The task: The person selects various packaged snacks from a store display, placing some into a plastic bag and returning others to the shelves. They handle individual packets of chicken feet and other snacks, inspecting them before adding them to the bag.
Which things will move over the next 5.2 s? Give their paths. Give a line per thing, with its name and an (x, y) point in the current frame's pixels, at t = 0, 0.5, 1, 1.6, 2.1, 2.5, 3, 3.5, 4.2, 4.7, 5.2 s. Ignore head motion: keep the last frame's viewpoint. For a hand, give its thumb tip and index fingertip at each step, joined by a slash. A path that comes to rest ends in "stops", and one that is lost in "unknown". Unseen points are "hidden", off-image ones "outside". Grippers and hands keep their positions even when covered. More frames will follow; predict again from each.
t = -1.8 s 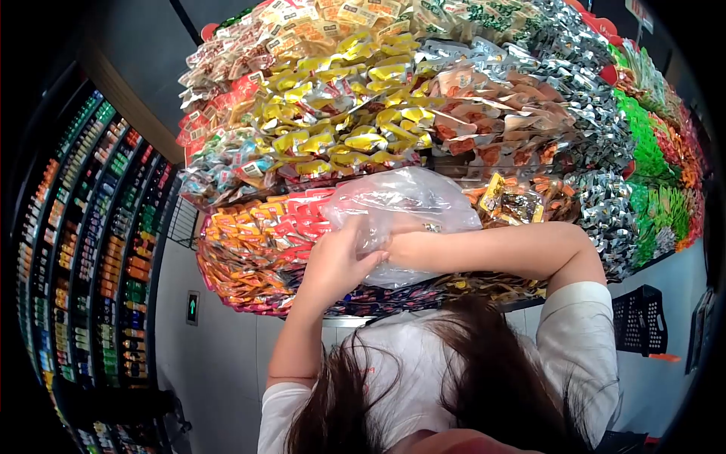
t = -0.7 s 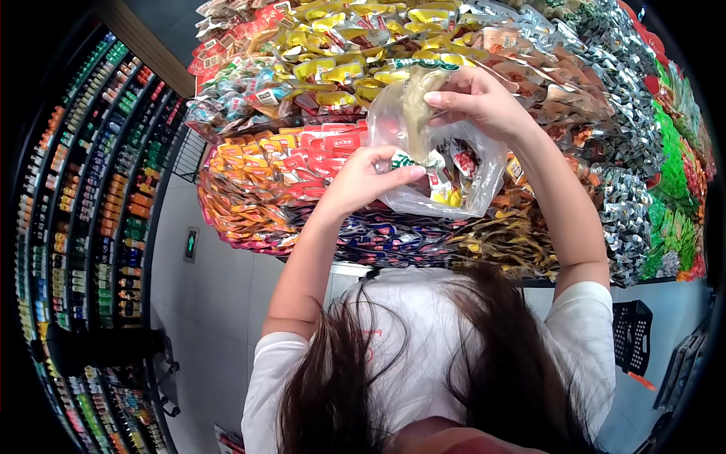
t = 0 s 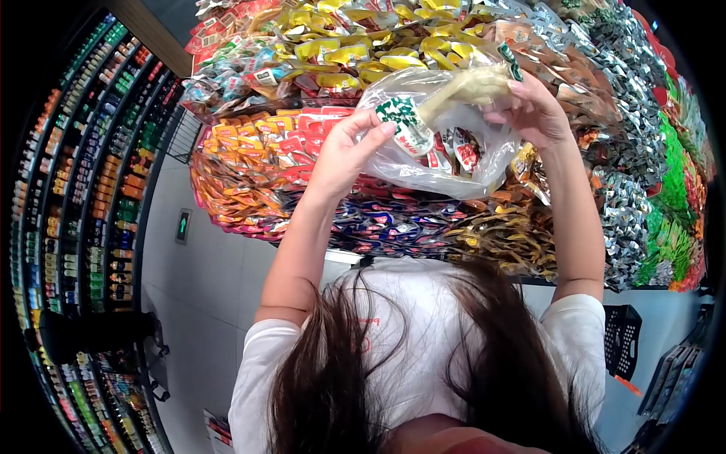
clear plastic bag: (440, 142) (438, 141) (449, 131) (458, 160) (453, 163) (462, 157) (525, 123) (563, 163) (555, 164) stops
chicken foot packet with green and white label: (448, 100) (435, 99) (410, 114) (444, 150) (483, 123) (515, 128) (618, 132) (636, 152) (607, 4) outside outside
left hand: (390, 126)/(393, 134) (375, 107)/(385, 89) (387, 111)/(389, 91) (443, 142)/(443, 120) (469, 181)/(467, 162) (502, 171)/(492, 160) (589, 125)/(589, 73) (609, 138)/(603, 85) (546, 15)/(542, 4) (528, 17)/(539, 6) (541, 22)/(542, 10)
right hand: (512, 78)/(490, 65) (494, 124)/(491, 120) (451, 167)/(454, 155) (453, 116)/(453, 117) (514, 80)/(506, 76) (531, 100)/(517, 91) (627, 139)/(621, 99) (650, 141)/(643, 125) unknown

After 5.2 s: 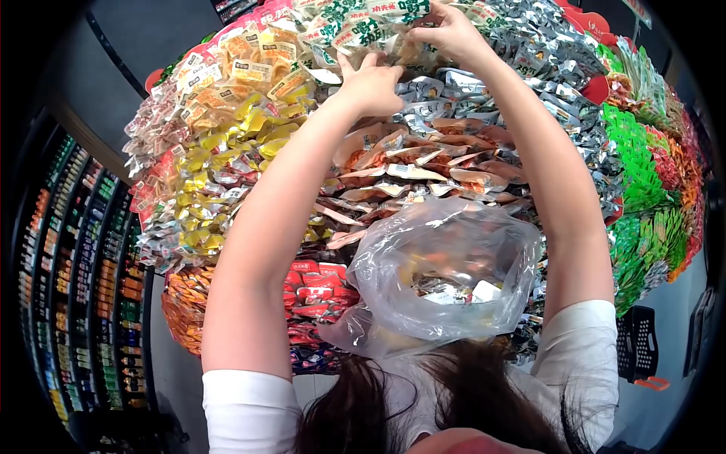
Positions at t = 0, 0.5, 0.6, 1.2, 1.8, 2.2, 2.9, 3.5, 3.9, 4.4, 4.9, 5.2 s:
clear plastic bag: (442, 278) (442, 278) (442, 278) (442, 278) (442, 278) (442, 278) (434, 295) (441, 329) (444, 338) (415, 406) (321, 443) outside
chicken foot packet with green and white label: (403, 36) (395, 40) (394, 41) (399, 44) (386, 48) (381, 47) hidden hidden hidden hidden hidden hidden
left hand: (395, 100)/(401, 77) (393, 106)/(405, 94) (396, 107)/(403, 93) (396, 102)/(402, 77) (392, 104)/(397, 84) (392, 108)/(392, 83) (414, 313)/(423, 286) (403, 390)/(417, 332) (400, 413)/(411, 351) outside/(361, 451) outside outside
right hand: (417, 26)/outside (407, 41)/(408, 20) (406, 41)/(408, 24) (404, 50)/(402, 33) (401, 49)/(409, 31) (404, 44)/(405, 34) (468, 323)/(458, 306) (472, 345)/(462, 310) (466, 338)/(456, 312) (434, 421)/(411, 405) (353, 453)/(330, 439) outside

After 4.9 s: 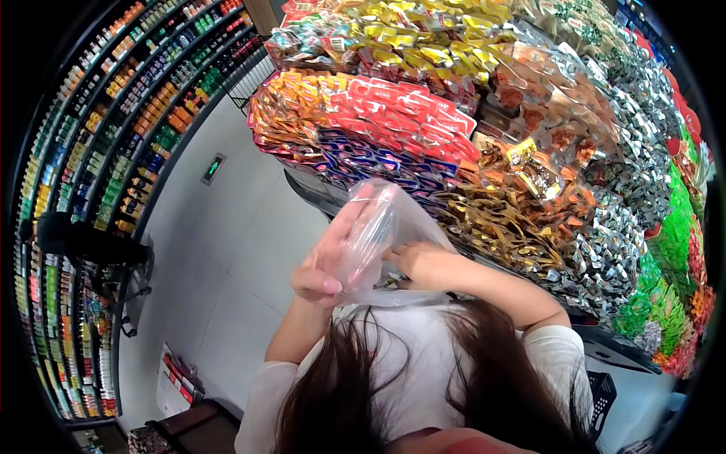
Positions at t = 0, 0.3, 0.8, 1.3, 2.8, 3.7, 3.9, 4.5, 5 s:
clear plastic bag: (391, 244) (340, 265) (325, 263) (343, 246) (331, 120) stops
red, white and yellow snack packet: hidden hidden (356, 239) (273, 194) (353, 103) (369, 123) (363, 119) (378, 97) (376, 56)
red, white and yellow snack packet: hidden hidden hidden hidden (317, 123) (339, 111) (334, 110) (336, 118) (320, 66)
left hand: (330, 293)/(367, 189) (262, 296)/(300, 217) (297, 266)/(306, 239) (301, 212)/(320, 194) (346, 118)/(361, 117) (354, 131)/(363, 125) (351, 130)/(358, 122) (335, 110)/(353, 117) (329, 66)/(342, 68)
right hand: (404, 284)/(388, 258) (355, 298)/(351, 284) (332, 261)/(336, 212) (292, 225)/(283, 166) (358, 126)/(367, 118) (379, 114)/(389, 109) (373, 106)/(381, 99) (396, 84)/(404, 84) (391, 45)/(395, 39)

